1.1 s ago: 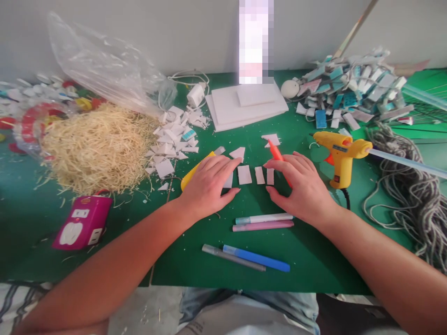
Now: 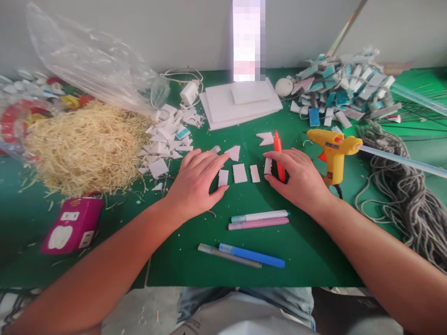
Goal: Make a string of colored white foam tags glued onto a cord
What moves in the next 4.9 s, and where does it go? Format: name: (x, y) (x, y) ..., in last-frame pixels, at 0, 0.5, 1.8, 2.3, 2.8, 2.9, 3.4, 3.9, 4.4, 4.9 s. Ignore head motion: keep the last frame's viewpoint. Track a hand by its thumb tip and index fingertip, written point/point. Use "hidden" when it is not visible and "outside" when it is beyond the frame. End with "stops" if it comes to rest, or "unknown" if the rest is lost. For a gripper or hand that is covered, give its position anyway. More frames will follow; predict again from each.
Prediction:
orange marker: (279, 156) (279, 162) (260, 187) (261, 201) (261, 205) stops
translucent marker cap: hidden hidden (233, 182) (240, 198) (241, 204) (235, 204) (233, 207) stops
triangular white foam piece: (234, 153) (234, 153) (234, 153) (234, 153) (234, 153) (234, 153) (234, 153) (234, 154) (271, 173) (280, 172)
left hand: (224, 179)/(233, 158) (217, 183)/(233, 165) (226, 179)/(232, 162) (242, 196)/(242, 197) (247, 205)/(245, 205) (243, 202)/(243, 202) (226, 168)/(232, 159) (232, 159)/(241, 150) (282, 165)/(281, 166) (277, 169)/(281, 158)
right hand: (270, 172)/(263, 160) (273, 179)/(261, 166) (271, 192)/(261, 205) (265, 206)/(267, 227) (263, 208)/(266, 222) (269, 209)/(263, 221) (282, 167)/(274, 155) (285, 165)/(278, 152) (270, 186)/(271, 157) (277, 177)/(270, 165)

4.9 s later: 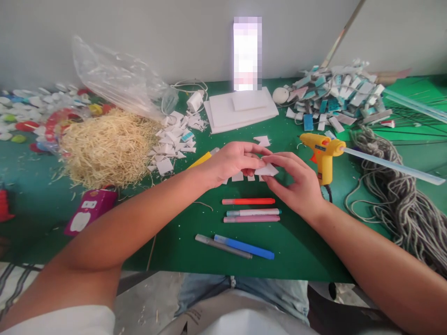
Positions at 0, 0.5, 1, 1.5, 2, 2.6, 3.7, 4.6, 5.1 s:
orange marker: (251, 201) (251, 201) (251, 201) (251, 201) (245, 200) (250, 192) (276, 173) (279, 175) (279, 177)
translucent marker cap: (228, 202) (228, 202) (228, 202) (228, 202) (228, 202) (238, 194) hidden hidden hidden
triangular white foam piece: (267, 169) (264, 158) (266, 164) (240, 177) (239, 171) stops
left hand: (266, 166)/(271, 158) (263, 155)/(263, 152) (263, 156)/(260, 163) (233, 173)/(229, 180) (240, 169)/(225, 178) (249, 192)/(240, 192) (217, 153)/(225, 155) (240, 179)/(244, 162) (240, 181)/(236, 161)
right hand: (266, 174)/(259, 163) (265, 172)/(269, 154) (269, 168)/(269, 173) (253, 194)/(252, 194) (248, 197)/(250, 202) (253, 193)/(248, 189) (276, 176)/(258, 165) (261, 174)/(258, 168) (266, 166)/(252, 168)

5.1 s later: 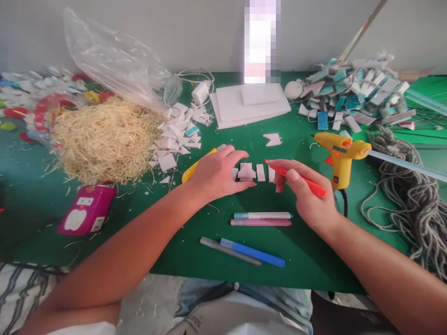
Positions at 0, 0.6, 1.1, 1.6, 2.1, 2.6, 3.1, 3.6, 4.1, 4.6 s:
orange marker: (299, 181) (286, 176) (284, 177) (282, 178) (281, 179) (281, 179) (281, 179) (280, 179) (282, 179) (289, 182)
left hand: (249, 181)/(244, 160) (244, 174)/(242, 167) (245, 177)/(243, 169) (244, 176)/(244, 169) (244, 175)/(240, 174) (244, 176)/(240, 174) (244, 175)/(240, 174) (244, 175)/(241, 173) (244, 175)/(242, 173) (222, 164)/(233, 126)
right hand: (286, 168)/(266, 169) (263, 171)/(271, 173) (264, 172)/(269, 174) (262, 172)/(267, 175) (260, 173)/(266, 176) (259, 173)/(265, 177) (262, 175)/(265, 176) (262, 175)/(265, 177) (262, 174)/(265, 177) (269, 173)/(271, 176)

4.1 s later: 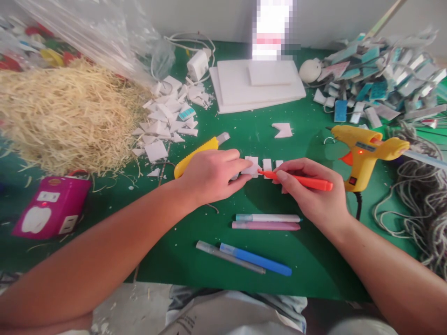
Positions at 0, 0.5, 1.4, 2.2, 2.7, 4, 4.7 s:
orange marker: (298, 180) (311, 185) (302, 196) (303, 196) (304, 194) (268, 204) (268, 204)
translucent marker cap: hidden hidden hidden (243, 193) hidden (240, 208) (240, 208)
triangular white foam piece: (251, 168) (253, 167) (253, 167) (253, 167) (253, 167) (254, 168) (273, 173)
left hand: (251, 171)/(247, 168) (228, 159)/(248, 106) (254, 198)/(295, 161) (262, 200)/(267, 190) (273, 194)/(282, 164) (253, 171)/(261, 157) (281, 172)/(277, 161)
right hand: (274, 173)/(277, 175) (288, 173)/(288, 177) (282, 198)/(278, 200) (297, 199)/(290, 193) (294, 201)/(289, 194) (297, 162)/(291, 158) (268, 192)/(277, 163)

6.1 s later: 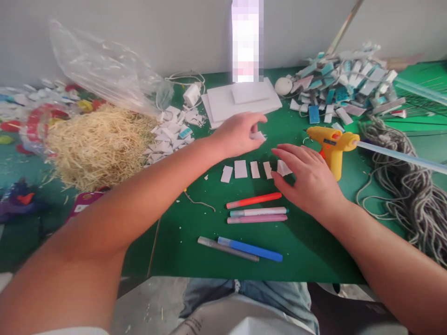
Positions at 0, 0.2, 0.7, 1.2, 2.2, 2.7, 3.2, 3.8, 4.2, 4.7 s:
notched white foam piece: (258, 136) (247, 149) (209, 196) (208, 179) (208, 174) stops
left hand: (257, 143)/(264, 126) (231, 171)/(236, 157) (208, 182)/(213, 172) (208, 183)/(216, 169) (208, 174)/(210, 171) (217, 180)/(229, 165) (228, 176)/(235, 157) (248, 177)/(258, 158) (235, 180)/(241, 159) (177, 197)/(175, 200)
right hand: (276, 169)/(268, 154) (275, 170)/(267, 155) (272, 171)/(263, 158) (272, 173)/(262, 159) (271, 173)/(262, 160) (273, 175)/(264, 159) (280, 177)/(267, 159) (275, 175)/(262, 158) (285, 175)/(272, 157) (276, 170)/(267, 155)

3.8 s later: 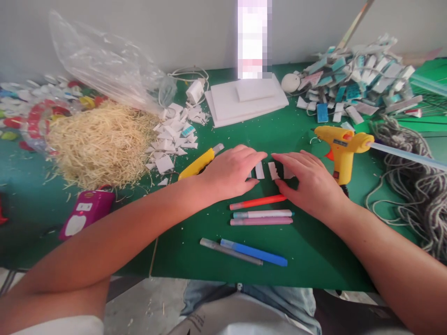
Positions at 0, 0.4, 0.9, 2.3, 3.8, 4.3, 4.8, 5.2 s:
short gray cord: hidden hidden (197, 203) (259, 201) (262, 174) (257, 166) (255, 165) (253, 167)
left hand: (252, 177)/(262, 157) (239, 180)/(246, 159) (179, 197)/(177, 200) (256, 209)/(253, 209) (217, 191)/(217, 200) (210, 167)/(213, 173) (208, 168)/(209, 173) (205, 168)/(205, 174)
right hand: (280, 176)/(267, 158) (290, 175)/(278, 157) (282, 170)/(273, 155) (264, 200)/(259, 202) (305, 160)/(302, 169) (304, 166)/(302, 174) (301, 166)/(298, 173) (297, 167)/(294, 173)

